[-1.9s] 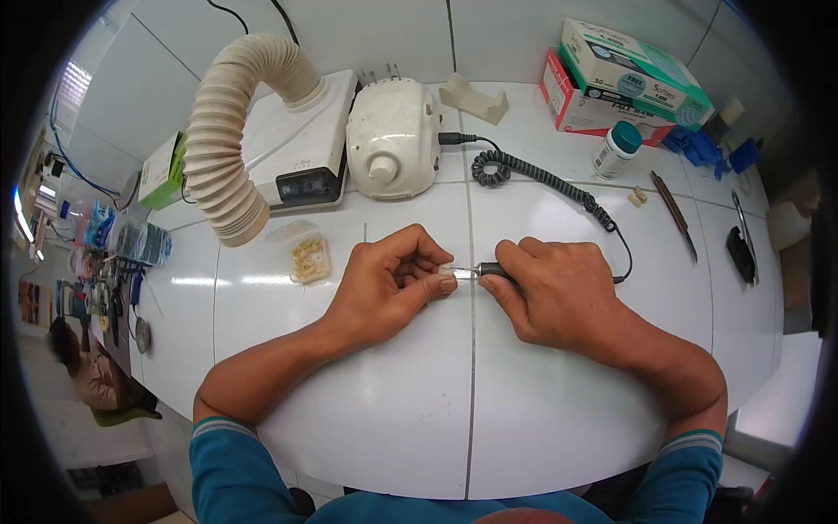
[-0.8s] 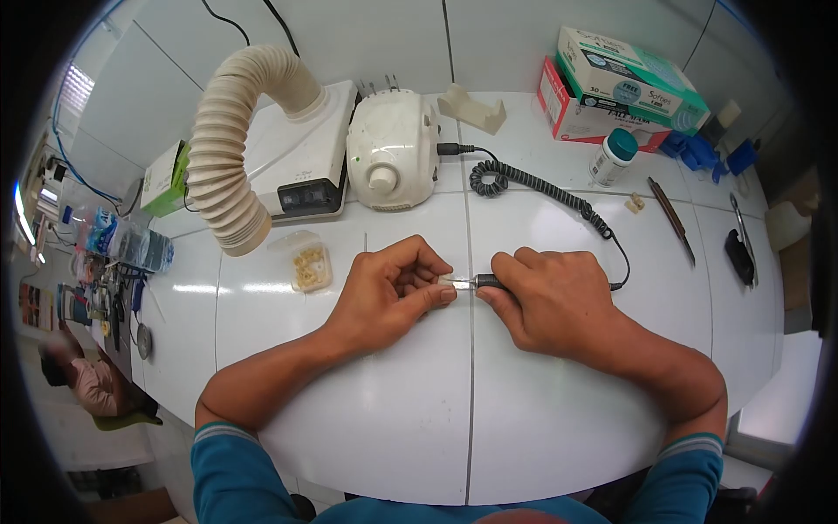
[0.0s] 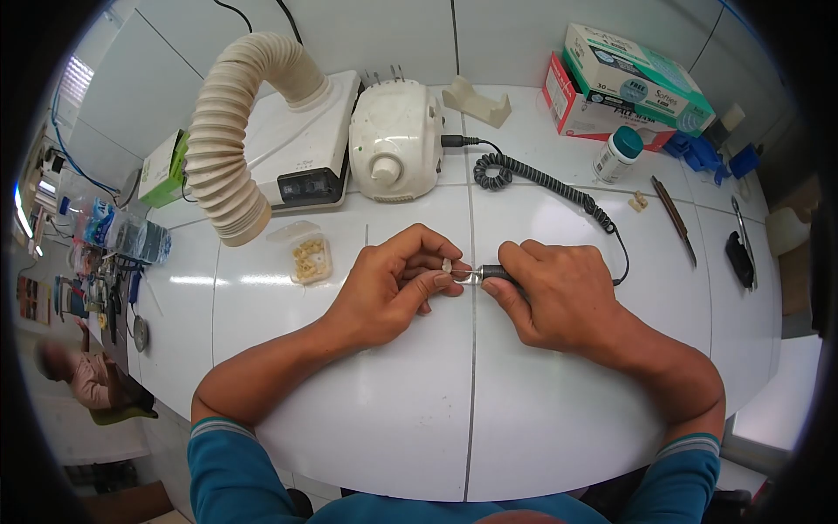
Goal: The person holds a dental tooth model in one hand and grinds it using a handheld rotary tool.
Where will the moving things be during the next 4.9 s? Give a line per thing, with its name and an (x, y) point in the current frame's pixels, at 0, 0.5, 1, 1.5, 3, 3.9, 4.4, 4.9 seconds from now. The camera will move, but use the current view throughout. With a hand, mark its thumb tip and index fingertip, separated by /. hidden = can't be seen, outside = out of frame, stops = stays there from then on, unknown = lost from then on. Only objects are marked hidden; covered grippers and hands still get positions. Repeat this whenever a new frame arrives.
left hand: (443, 276)/(453, 259) (450, 280)/(450, 266) (454, 282)/(449, 269) (454, 288)/(449, 271) (452, 288)/(449, 268) (442, 279)/(449, 258) (448, 276)/(451, 255) (450, 280)/(454, 258)

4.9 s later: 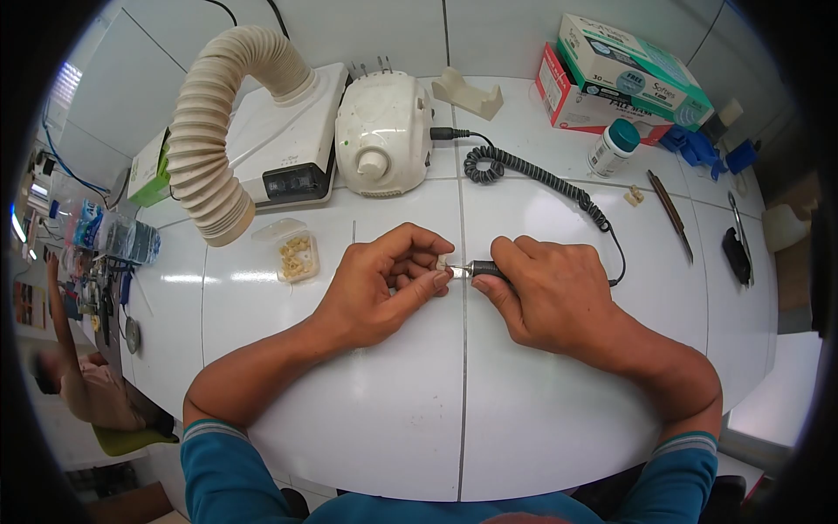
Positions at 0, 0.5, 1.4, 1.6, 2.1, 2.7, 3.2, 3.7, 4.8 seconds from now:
left hand: (439, 278)/(443, 254) (441, 278)/(443, 258) (437, 281)/(438, 259) (437, 281)/(438, 260) (440, 281)/(439, 260) (439, 281)/(435, 267) stops

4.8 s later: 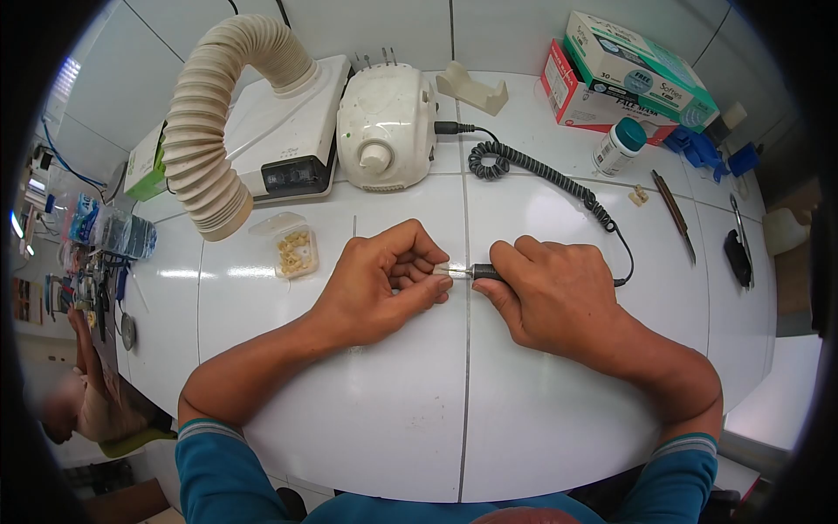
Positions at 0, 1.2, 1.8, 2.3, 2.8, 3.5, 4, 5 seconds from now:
left hand: (445, 280)/(435, 268) (444, 279)/(436, 270) (435, 269)/(442, 250) (437, 266)/(449, 246) (441, 273)/(453, 253) (440, 273)/(451, 256) (440, 275)/(449, 259) (442, 278)/(442, 264)

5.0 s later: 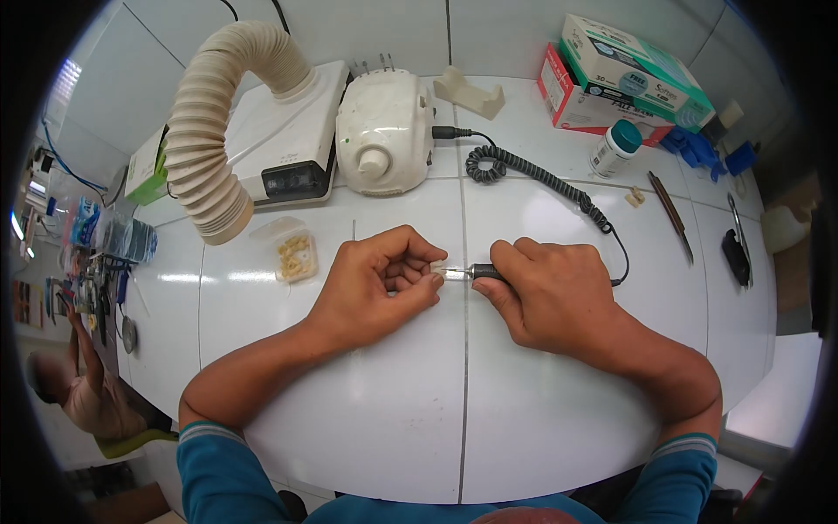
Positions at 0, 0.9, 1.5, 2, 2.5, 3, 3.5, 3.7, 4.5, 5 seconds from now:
left hand: (439, 281)/(439, 267) (441, 276)/(447, 263) (445, 282)/(441, 262) (441, 282)/(439, 264) (442, 282)/(438, 269) (441, 282)/(440, 271) (440, 283)/(436, 273) (439, 284)/(437, 272) (437, 279)/(437, 255) (435, 268)/(441, 247)

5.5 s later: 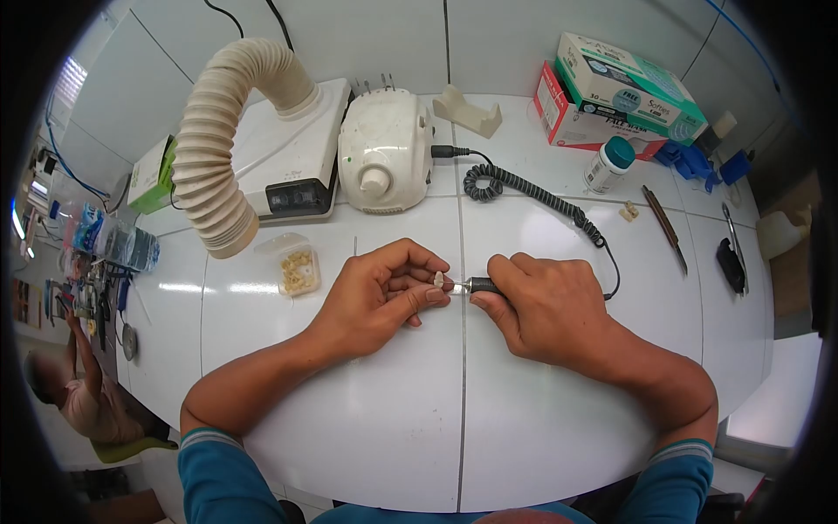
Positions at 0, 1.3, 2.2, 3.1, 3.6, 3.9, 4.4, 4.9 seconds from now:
left hand: (437, 291)/(442, 271) (439, 300)/(440, 282) (443, 301)/(435, 288) stops

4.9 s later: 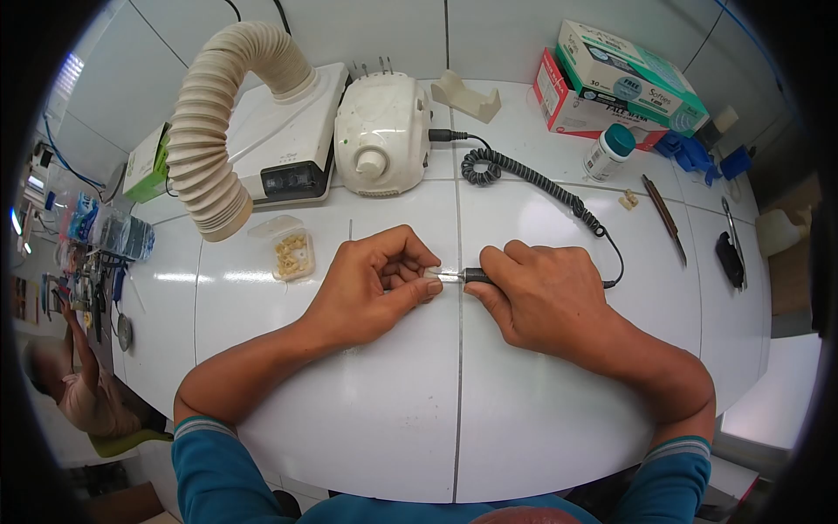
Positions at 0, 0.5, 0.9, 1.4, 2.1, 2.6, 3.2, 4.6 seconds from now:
small ivory tooth model: (432, 272) (428, 262) (433, 262) (435, 265) (437, 268) (439, 268) (434, 267) (423, 251)
left hand: (436, 284)/(430, 272) (431, 277)/(437, 254) (432, 273)/(440, 255) (434, 277)/(443, 258) (436, 281)/(446, 262) (437, 284)/(440, 265) (438, 286)/(438, 266) (428, 260)/(431, 245)

